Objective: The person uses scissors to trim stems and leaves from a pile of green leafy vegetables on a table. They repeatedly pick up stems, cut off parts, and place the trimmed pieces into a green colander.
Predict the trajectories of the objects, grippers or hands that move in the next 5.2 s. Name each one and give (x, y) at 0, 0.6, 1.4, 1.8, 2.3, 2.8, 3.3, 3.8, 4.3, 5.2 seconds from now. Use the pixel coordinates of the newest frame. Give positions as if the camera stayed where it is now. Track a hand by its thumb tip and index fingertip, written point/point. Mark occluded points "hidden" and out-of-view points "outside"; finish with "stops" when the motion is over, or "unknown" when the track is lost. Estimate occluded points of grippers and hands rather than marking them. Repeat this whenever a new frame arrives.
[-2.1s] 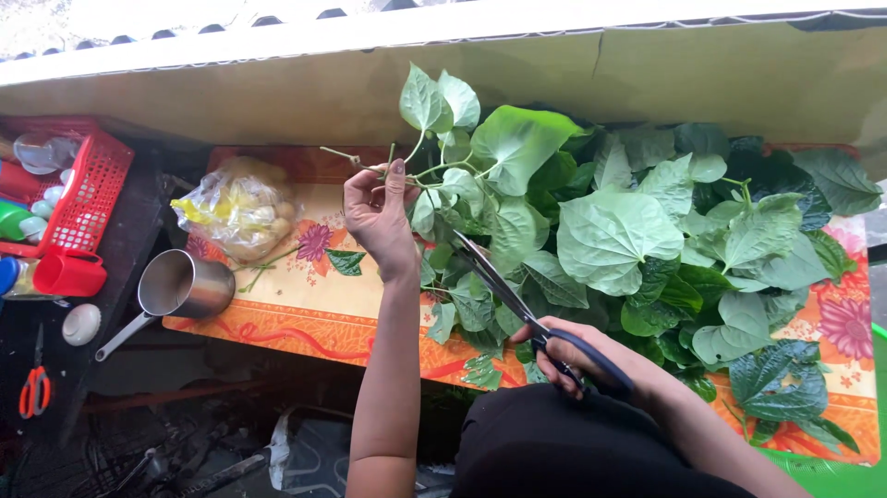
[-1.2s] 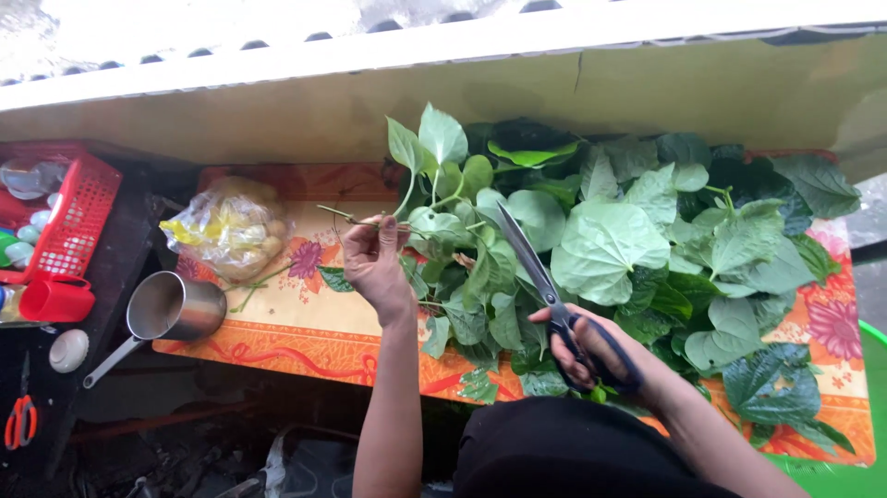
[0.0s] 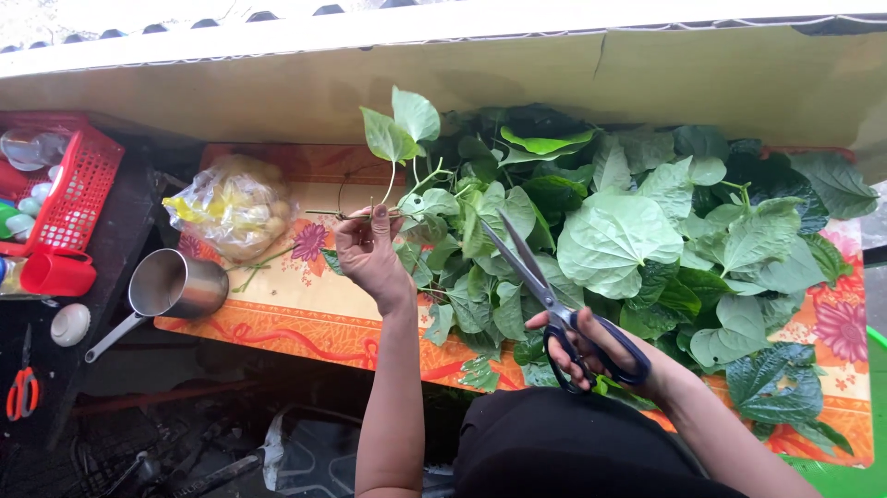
large dark-handled scissors: (560, 315) (537, 309) (482, 314) (500, 301) (507, 302) (516, 301) (523, 311) (573, 278) (554, 290) (559, 286)
thin branching leafy sprig: (402, 194) (384, 216) (368, 242) (239, 335) hidden hidden hidden hidden hidden hidden
forked leafy sprig: hidden hidden hidden hidden (452, 264) (448, 254) (419, 205) (485, 198) (488, 189) (491, 186)
left hand: (380, 207)/(369, 214) (371, 225)/(360, 234) (377, 235)/(366, 252) (255, 349)/(247, 362) (460, 272)/(440, 267) (451, 257)/(446, 246) (392, 186)/(383, 169) (477, 164)/(473, 161) (481, 157)/(476, 153) (479, 161)/(474, 153)
right hand: (584, 307)/(535, 327) (561, 295)/(513, 324) (493, 302)/(465, 337) (510, 287)/(477, 307) (509, 306)/(484, 310) (513, 312)/(493, 309) (541, 320)/(502, 324) (575, 281)/(541, 284) (554, 292)/(533, 300) (567, 278)/(531, 294)

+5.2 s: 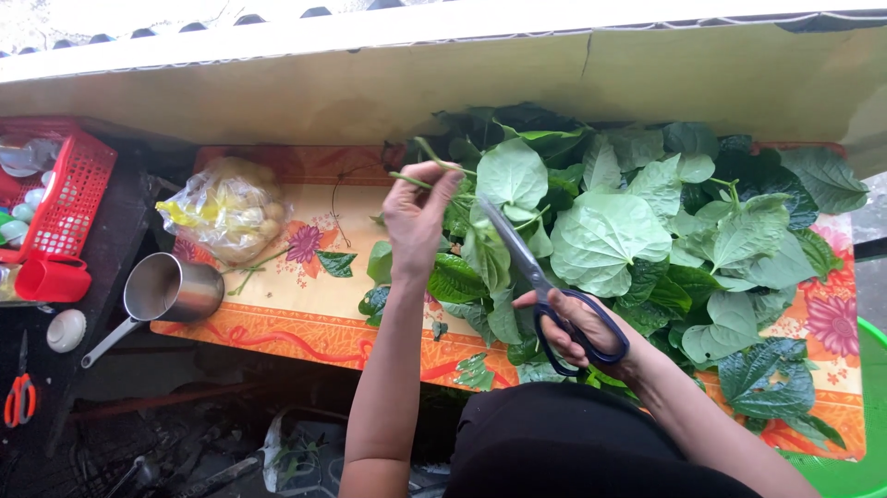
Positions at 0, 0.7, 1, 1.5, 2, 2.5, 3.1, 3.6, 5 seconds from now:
large dark-handled scissors: (545, 295) (537, 332) (554, 309) (585, 310) (543, 346) (519, 308) (514, 304) (499, 307) (561, 295)
forked leafy sprig: (474, 198) (306, 243) hidden hidden hidden hidden hidden hidden hidden
short sprig with pale leaf: hidden hidden (503, 262) (505, 267) (454, 262) (355, 348) hidden hidden hidden
sprig with glossy leaves: hidden hidden hidden hidden hidden (403, 189) (403, 189) (412, 178) (449, 171)
left hand: (461, 173)/(456, 166) (334, 223)/(322, 223) (368, 338)/(325, 314) (542, 289)/(523, 276) (447, 268)/(443, 269) (369, 334)/(343, 331) (416, 233)/(407, 225) (396, 202)/(399, 200) (455, 167)/(451, 173)
right hand: (553, 287)/(518, 303) (538, 348)/(516, 337) (563, 315)/(531, 314) (601, 323)/(555, 308) (550, 347)/(532, 359) (527, 300)/(497, 308) (517, 315)/(490, 305) (498, 325)/(478, 312) (560, 303)/(533, 300)

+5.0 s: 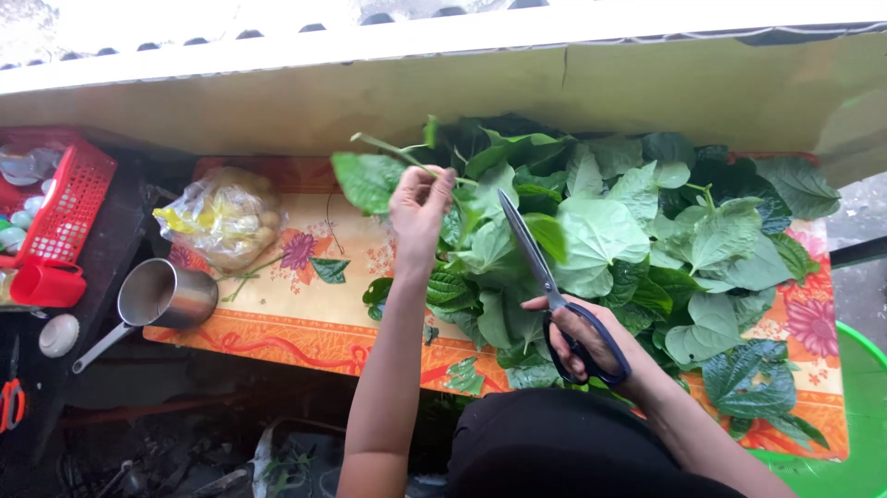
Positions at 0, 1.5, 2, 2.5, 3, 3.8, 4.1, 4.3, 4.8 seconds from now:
large dark-handled scissors: (556, 300) (496, 321) (516, 298) (528, 299) (526, 305) (515, 300) (521, 295) (517, 297) (550, 287)
small leafy sprig: hidden (430, 193) (454, 170) (430, 184) (292, 270) hidden hidden hidden hidden
long-stemmed leafy sprig: hidden hidden hidden hidden hidden (490, 173) (479, 160) (464, 146) (464, 158)
left hand: (452, 171)/(448, 177) (412, 199)/(398, 193) (449, 187)/(436, 175) (438, 197)/(440, 184) (317, 269)/(299, 253) (468, 149)/(469, 147) (415, 124)/(416, 109) (387, 125)/(388, 114) (376, 174)/(374, 164)
right hand: (554, 307)/(528, 305) (496, 342)/(471, 323) (513, 308)/(497, 306) (553, 295)/(500, 313) (548, 303)/(505, 315) (521, 316)/(488, 306) (527, 315)/(490, 301) (530, 314)/(484, 303) (569, 280)/(522, 287)

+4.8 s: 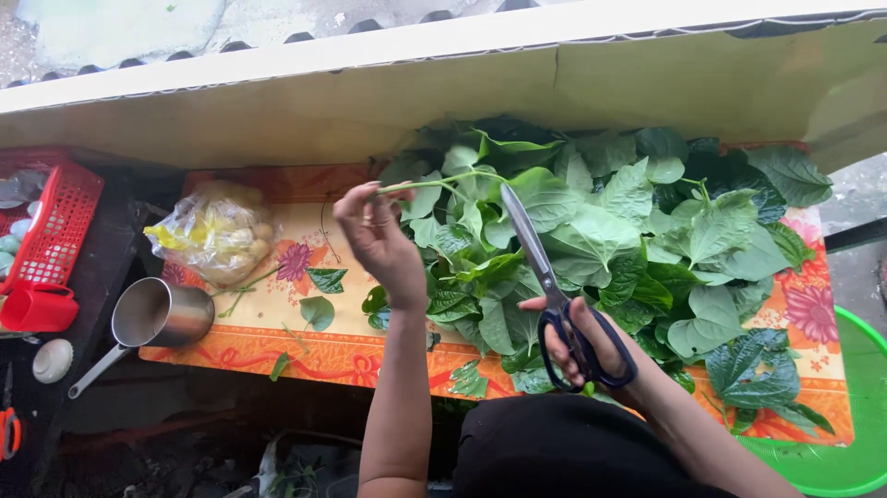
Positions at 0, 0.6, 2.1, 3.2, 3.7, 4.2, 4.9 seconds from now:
large dark-handled scissors: (557, 302) (543, 307) (505, 282) (546, 294) (544, 307) (551, 305) (514, 306)
long-stemmed leafy sprig: (464, 177) (439, 195) (210, 373) hidden hidden hidden hidden
sprig with broad pale leaves: hidden hidden (401, 189) (389, 146) (415, 131) (449, 140) (458, 135)
left hand: (375, 198)/(373, 189) (317, 235)/(316, 228) (196, 393)/(187, 400) (425, 153)/(415, 146) (444, 186)/(422, 163) (426, 200)/(400, 188) (420, 194)/(394, 190)
right hand: (576, 295)/(528, 302) (560, 303)/(514, 315) (528, 271)/(480, 290) (556, 311)/(519, 293) (542, 328)/(518, 309) (566, 314)/(524, 310) (508, 314)/(492, 315)

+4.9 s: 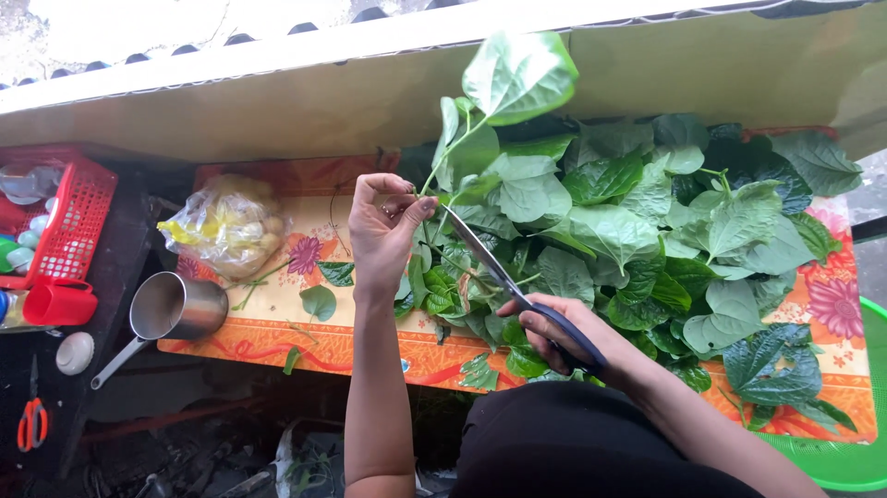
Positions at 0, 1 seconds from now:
large dark-handled scissors: (527, 306) (527, 252)
sprig with broad pale leaves: (468, 131) (447, 164)
right hand: (521, 314)/(505, 314) (531, 257)/(508, 266)

